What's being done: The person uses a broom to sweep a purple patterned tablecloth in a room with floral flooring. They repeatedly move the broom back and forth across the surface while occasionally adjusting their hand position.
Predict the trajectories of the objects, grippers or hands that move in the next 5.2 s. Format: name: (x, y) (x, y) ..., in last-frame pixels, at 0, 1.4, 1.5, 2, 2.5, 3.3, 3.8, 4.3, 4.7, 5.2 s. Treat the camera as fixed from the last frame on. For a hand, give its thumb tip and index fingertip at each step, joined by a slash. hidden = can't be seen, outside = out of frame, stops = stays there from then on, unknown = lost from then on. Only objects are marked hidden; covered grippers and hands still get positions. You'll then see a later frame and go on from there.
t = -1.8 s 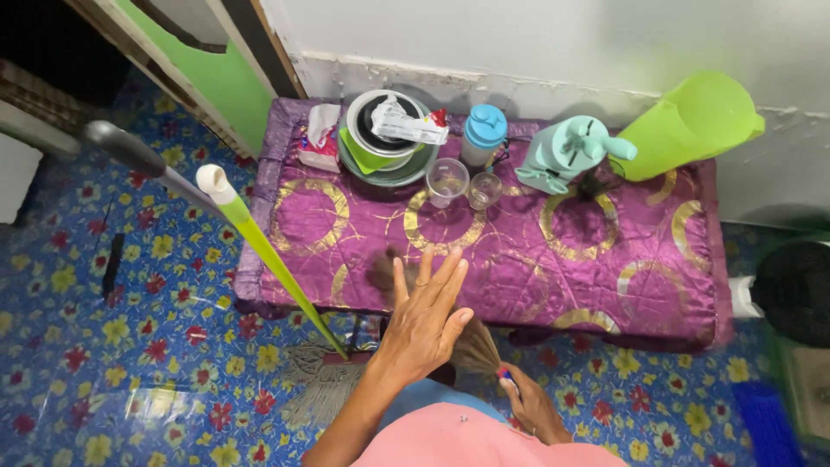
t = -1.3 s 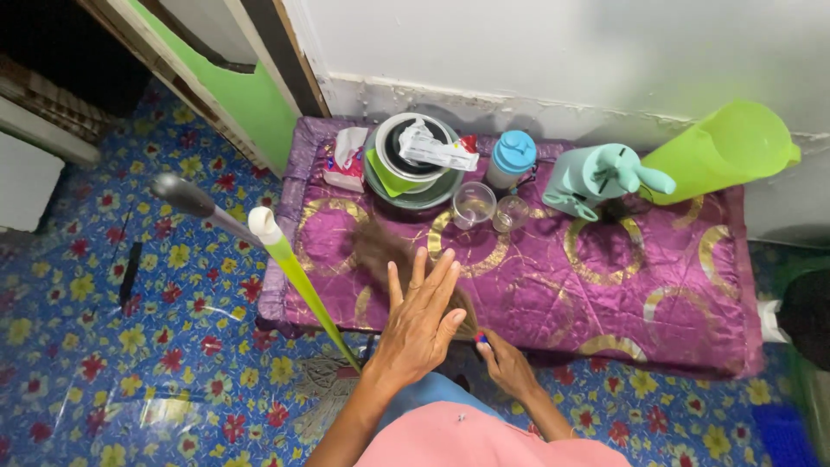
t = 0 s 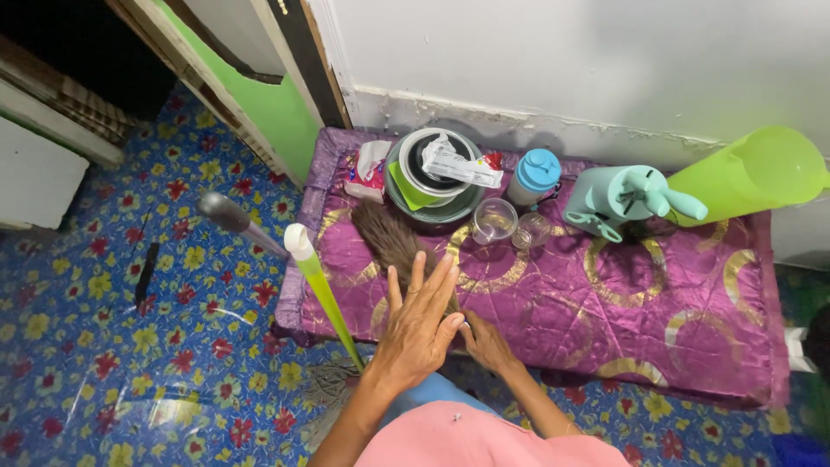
brown feather duster (hand broom): (399, 252) (642, 355) (615, 347) (799, 403) (810, 373) (571, 349) (520, 364) (424, 290) (396, 257) (430, 266)
left hand: (459, 316)/(457, 270) (592, 387)/(592, 337) (605, 388)/(609, 339) (629, 389)/(634, 342) (653, 396)/(659, 349) (638, 398)/(641, 350) (582, 387)/(581, 339) (525, 353)/(524, 307) (487, 321)/(480, 277) (502, 316)/(500, 271)
right hand: (461, 324)/(458, 308) (648, 448)/(644, 440) (637, 438)/(636, 425) (762, 455)/(748, 457) (773, 417)/(760, 421) (609, 429)/(609, 412) (564, 424)/(558, 404) (500, 350)/(494, 335) (460, 309)/(452, 300) (494, 336)/(488, 318)

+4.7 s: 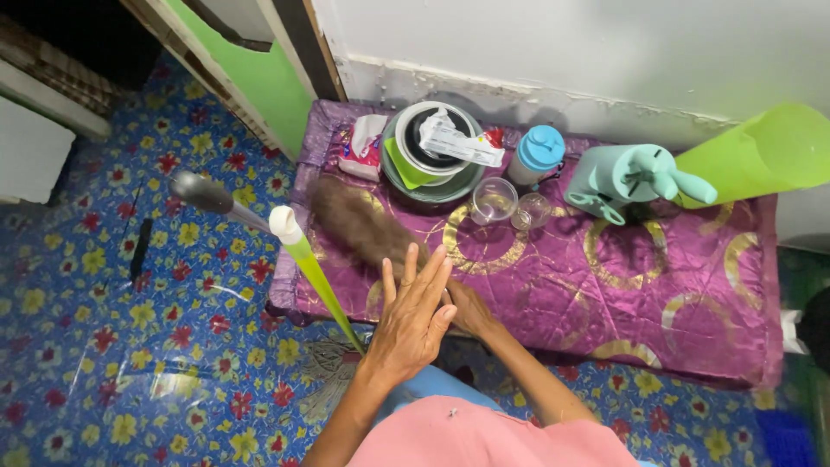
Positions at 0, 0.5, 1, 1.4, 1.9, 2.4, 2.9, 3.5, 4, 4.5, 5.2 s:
brown feather duster (hand broom): (373, 237) (411, 247) (500, 309) (621, 320) (771, 374) (777, 335) (715, 354) (661, 336) (699, 342) (660, 320) (602, 311)
left hand: (455, 308)/(449, 262) (471, 303)/(470, 256) (536, 336)/(541, 290) (582, 368)/(590, 320) (618, 388)/(625, 343) (650, 401)/(656, 354) (673, 393)/(682, 346) (640, 373)/(649, 328) (637, 377)/(646, 332) (639, 376)/(650, 332) (638, 385)/(647, 339)
right hand: (439, 291)/(431, 282) (474, 319)/(469, 300) (539, 372)/(535, 354) (616, 406)/(616, 396) (734, 426)/(714, 428) (748, 386)/(733, 392) (710, 427)/(702, 422) (665, 413)/(652, 413) (698, 416)/(683, 416) (673, 406)/(672, 395) (616, 393)/(618, 380)

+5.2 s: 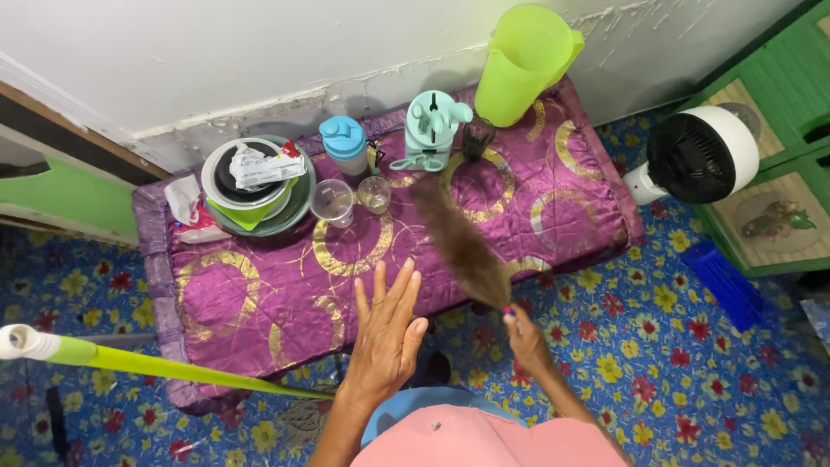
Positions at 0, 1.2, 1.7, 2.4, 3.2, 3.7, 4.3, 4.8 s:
brown feather duster (hand broom): (467, 253) (282, 309) (233, 357) (264, 291) (492, 249) (532, 189) (588, 159) (571, 207)
left hand: (421, 321)/(419, 276) (305, 352)/(294, 309) (254, 337)/(238, 297) (240, 298)/(233, 256) (340, 266)/(349, 228) (411, 208)/(418, 174) (446, 183)/(451, 150) (436, 199)/(443, 166)
right hand: (508, 317)/(510, 304) (371, 335)/(360, 323) (309, 346)/(305, 326) (368, 326)/(366, 310) (517, 319)/(519, 322) (559, 245)/(562, 244) (592, 212)/(587, 222) (580, 268)/(569, 282)

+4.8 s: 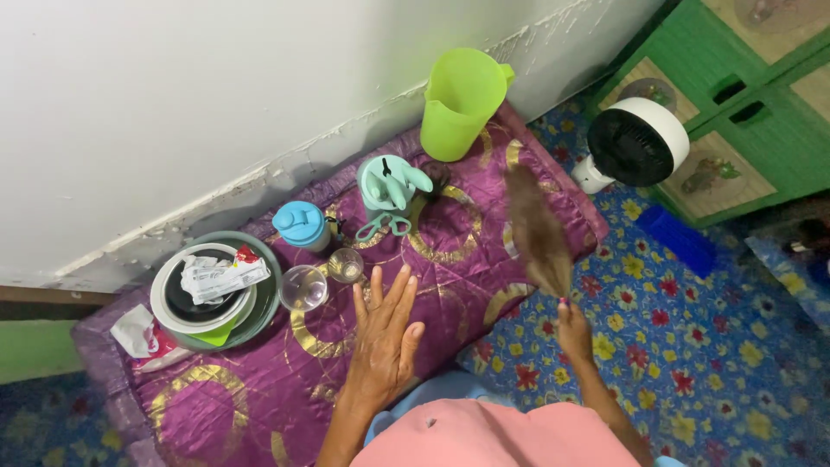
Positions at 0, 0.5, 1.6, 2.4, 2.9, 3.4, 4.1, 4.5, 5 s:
brown feather duster (hand broom): (539, 240) (457, 286) (524, 279) (441, 395) (401, 422) outside (223, 420) (256, 431) (403, 400)
left hand: (417, 325)/(415, 282) (384, 381)/(383, 335) (374, 459)/(371, 408) outside/(426, 449) outside outside outside outside outside/(346, 459)
right hand: (565, 302)/(556, 315) (506, 353)/(507, 339) (541, 353)/(536, 354) (509, 426)/(498, 401) (477, 447)/(464, 427) (405, 456)/(393, 435) (315, 436)/(301, 425) (367, 439)/(353, 421) (471, 430)/(458, 409)

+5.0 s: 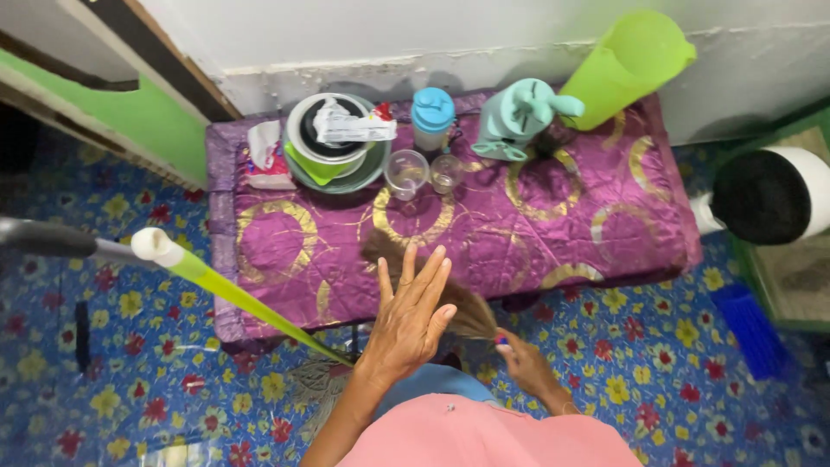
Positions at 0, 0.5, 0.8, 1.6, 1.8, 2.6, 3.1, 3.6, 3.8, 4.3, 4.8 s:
brown feather duster (hand broom): (450, 298) (504, 256) (654, 250) (691, 248) (575, 275) (497, 269) (398, 254) (326, 239) (297, 296) (304, 309) (337, 304)
left hand: (451, 307)/(447, 262) (521, 346)/(519, 299) (531, 351)/(528, 307) (559, 355)/(555, 308) (570, 359)/(565, 313) (514, 376)/(507, 330) (455, 346)/(445, 301) (384, 299)/(373, 260) (366, 291)/(354, 250) (365, 285)/(353, 246) (413, 311)/(406, 267)
right hand: (501, 349)/(496, 329) (554, 317)/(553, 301) (650, 314)/(646, 317) (662, 310)/(647, 318) (613, 345)/(613, 332) (540, 337)/(541, 320) (463, 317)/(457, 293) (387, 286)/(378, 271) (375, 284)/(365, 272) (389, 308)/(378, 302) (432, 335)/(424, 316)

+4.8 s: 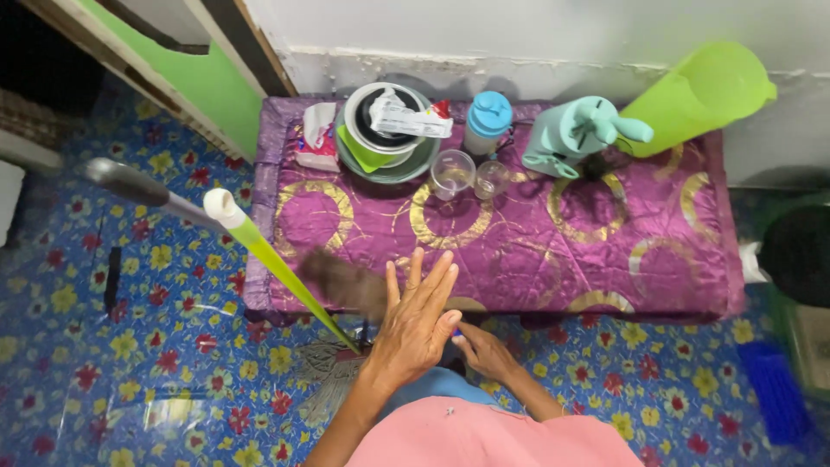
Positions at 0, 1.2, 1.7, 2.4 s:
brown feather duster (hand broom): (366, 291) (647, 280) (732, 277) (677, 274)
left hand: (456, 314)/(456, 269) (585, 376)/(590, 332) (595, 368)/(597, 323) (539, 343)/(542, 302)
right hand: (455, 339)/(450, 318) (638, 346)/(627, 346) (696, 324)/(692, 323) (663, 338)/(651, 346)

